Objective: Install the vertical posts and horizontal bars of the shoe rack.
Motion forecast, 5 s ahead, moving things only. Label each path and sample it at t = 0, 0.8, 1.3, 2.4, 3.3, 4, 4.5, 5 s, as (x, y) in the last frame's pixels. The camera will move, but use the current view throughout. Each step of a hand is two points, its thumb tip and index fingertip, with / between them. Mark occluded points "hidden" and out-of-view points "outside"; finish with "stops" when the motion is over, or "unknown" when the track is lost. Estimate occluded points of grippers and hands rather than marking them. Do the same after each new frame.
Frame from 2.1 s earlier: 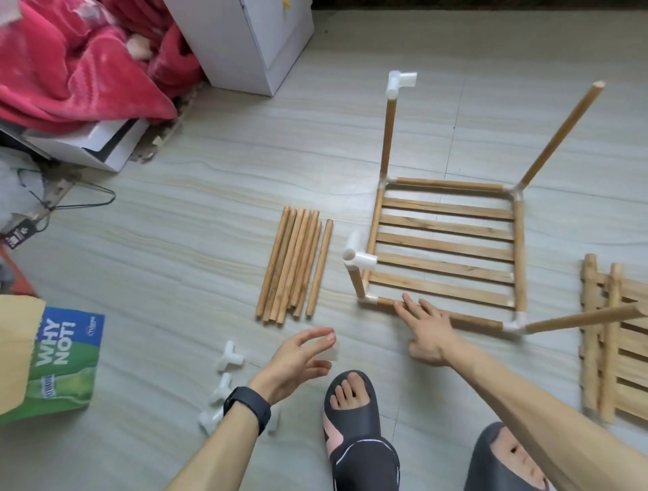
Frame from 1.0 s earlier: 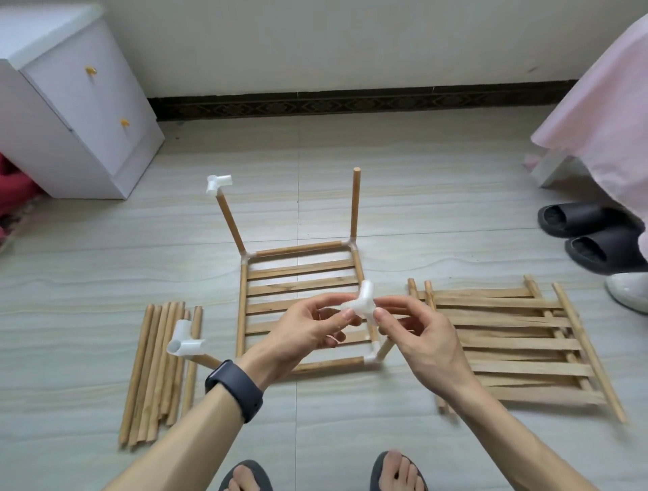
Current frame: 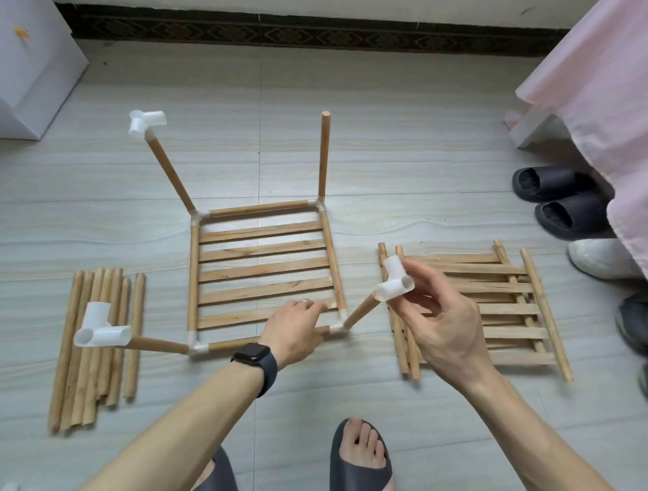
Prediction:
white plastic corner connector: (395, 281) (369, 297) (371, 294) (375, 286) (371, 295) (369, 323) stops
white plastic corner connector: outside outside outside outside outside outside outside (137, 423)
left hand: (322, 332)/(326, 303) (281, 336)/(321, 319) (281, 333)/(320, 317) (286, 335)/(321, 315) (283, 335)/(319, 316) (214, 369)/(225, 349) outside/(9, 482) (128, 420)/(134, 411)
right hand: (389, 298)/(402, 259) (377, 308)/(383, 287) (368, 313)/(369, 295) (359, 305)/(365, 269) (368, 305)/(363, 284) (293, 352)/(284, 330) (243, 382)/(234, 339) (227, 398)/(223, 355)

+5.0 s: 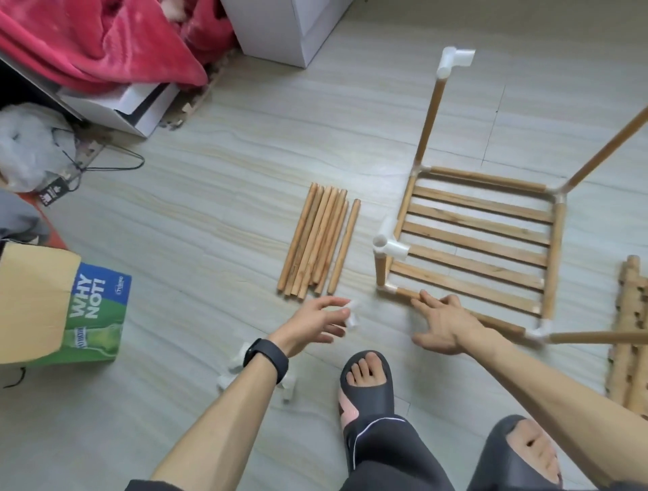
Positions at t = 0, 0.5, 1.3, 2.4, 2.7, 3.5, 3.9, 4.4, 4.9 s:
white plastic corner connector: (349, 315) (533, 330) outside outside outside outside outside stops
left hand: (350, 310)/(349, 305) (504, 296)/(505, 296) outside outside outside outside/(643, 134) (634, 128)/(630, 130) (639, 128)/(627, 127) (611, 136)/(618, 126)
right hand: (414, 333)/(412, 296) (524, 291)/(510, 288) outside outside outside outside outside outside outside

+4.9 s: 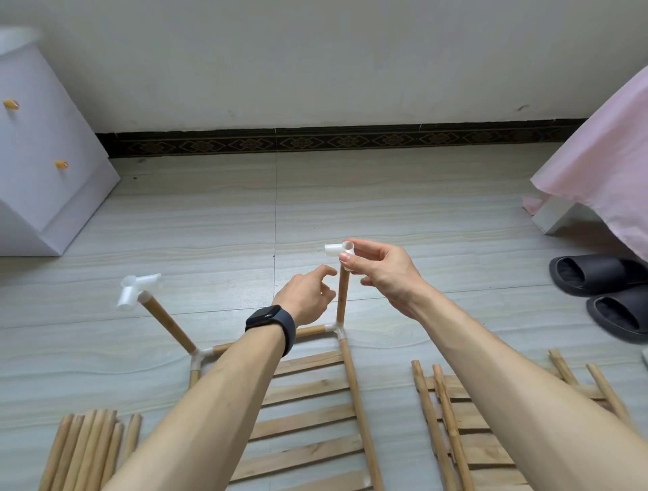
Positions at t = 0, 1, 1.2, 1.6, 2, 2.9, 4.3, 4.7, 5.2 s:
white plastic corner connector: (341, 250) (346, 234) stops
round wooden rod: (56, 454) (56, 454) (56, 454) (56, 454) (56, 454) (65, 489) (342, 436) (325, 429) (320, 429)
left hand: (332, 288)/(337, 275) outside outside outside outside outside outside outside outside
right hand: (339, 258)/(341, 245) outside outside outside outside outside outside outside outside

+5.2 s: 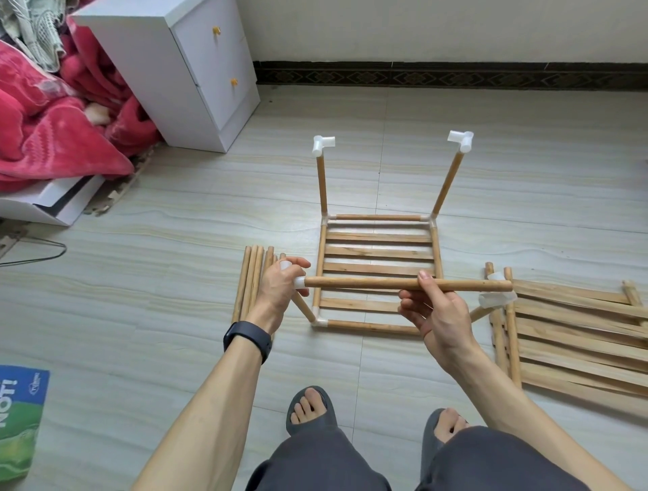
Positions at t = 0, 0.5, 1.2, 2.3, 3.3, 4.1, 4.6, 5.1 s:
wooden shoe rack frame with slatted base and posts: (379, 264) (379, 264) (379, 264) (379, 264) (379, 264) (385, 266) (385, 258) (392, 252)
white plastic corner connector: (498, 297) (498, 297) (498, 297) (508, 295) (496, 300) (505, 284) (504, 259) (540, 176)
white plastic corner connector: (462, 140) (462, 140) (462, 140) (462, 140) (462, 140) (468, 142) (447, 124) (405, 104)
round wooden rod: (408, 283) (410, 290) (418, 292) (413, 282) (412, 279) (403, 283) (416, 264) (486, 235)
left hand: (302, 272)/(308, 269) (302, 272)/(306, 273) (301, 262)/(307, 261) (497, 309)/(477, 282) (493, 312)/(462, 298) (308, 256)/(312, 254) (327, 245)/(324, 249) (318, 199)/(310, 170)
right hand: (420, 271)/(406, 285) (422, 280)/(407, 291) (427, 287)/(407, 294) (507, 269)/(492, 270) (501, 277)/(487, 302) (489, 271)/(483, 303) (510, 226)/(508, 257) (434, 267)/(455, 260)

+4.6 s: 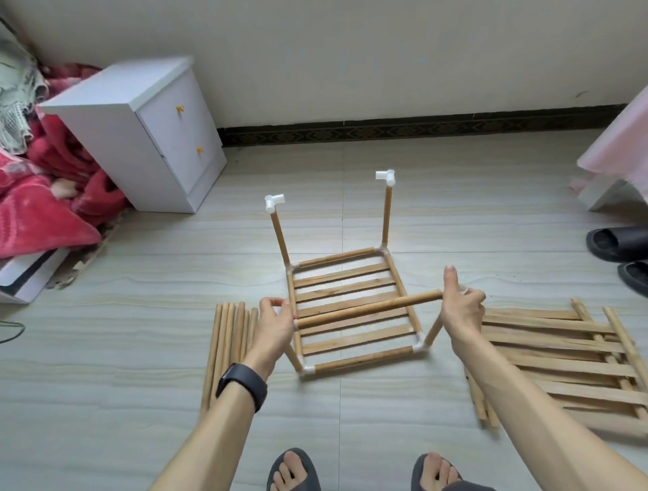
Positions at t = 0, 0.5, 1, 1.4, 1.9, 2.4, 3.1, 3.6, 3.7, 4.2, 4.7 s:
wooden shoe rack frame with slatted base and posts: (349, 302) (353, 297) (345, 304) (347, 313) (352, 309) (349, 294) (354, 293) (360, 293) stops
white plastic corner connector: (451, 294) (462, 220) (367, 177) (346, 182) (339, 182) (279, 192) (285, 191) (296, 187) stops
white plastic corner connector: (386, 177) (346, 164) (242, 226) (236, 259) (245, 269) (279, 309) (296, 309) (288, 306) (288, 306) hidden hidden
round wooden rod: (369, 309) (425, 276) (410, 219) (404, 211) (399, 203) (340, 184) (346, 182) (358, 182) stops
round wooden rod: (212, 356) (212, 356) (212, 356) (212, 356) (212, 356) (212, 356) (212, 356) (212, 356) (212, 356) (211, 346) (201, 336)
left hand: (287, 299)/(286, 302) (276, 256)/(266, 228) (301, 304)/(315, 311) (319, 291)/(317, 279) (246, 267)/(250, 267) (290, 299)/(289, 318) (284, 287)/(295, 310) (277, 284)/(296, 292) (253, 296)/(267, 297) (210, 389)/(201, 387) (202, 366)/(206, 369)
right hand: (449, 263)/(457, 290) (389, 308)/(409, 299) (434, 243)/(426, 229) (372, 288)/(394, 271) (363, 342)/(374, 338) (427, 287)/(431, 300) (439, 289)/(445, 303) (438, 281)/(454, 288) (416, 278)/(439, 269) (276, 308)/(280, 306) (247, 321)/(263, 302)

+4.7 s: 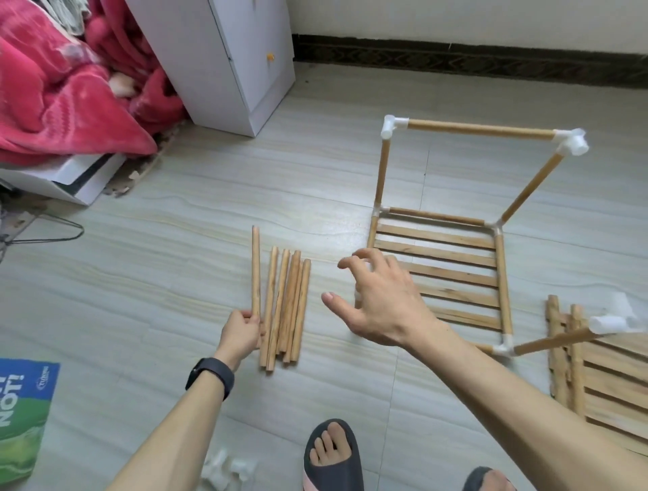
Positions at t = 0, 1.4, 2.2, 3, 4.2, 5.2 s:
wooden shoe rack frame with slatted base and posts: (440, 271) (440, 271) (440, 271) (440, 271) (440, 271) (426, 262)
white plastic corner connector: (392, 126) (392, 126) (392, 126) (392, 126) (392, 126) (364, 124)
white plastic corner connector: hidden (388, 297) (365, 298) (377, 287) (377, 287) (376, 280)
round wooden rod: (481, 130) (481, 130) (481, 130) (481, 130) (481, 130) (454, 122)
round wooden rod: (256, 283) (554, 350) (508, 327) (521, 326) (501, 324) (494, 300)
left hand: (254, 315)/(257, 317) (383, 254)/(381, 285) (361, 253)/(358, 282) (592, 353)/(590, 311) (604, 373)/(554, 335) (368, 256)/(372, 264)
right hand: (325, 293)/(342, 269) (541, 327)/(533, 335) (492, 301)/(469, 304) (612, 328)/(570, 336) (613, 330)/(593, 352) (603, 283)/(577, 292)

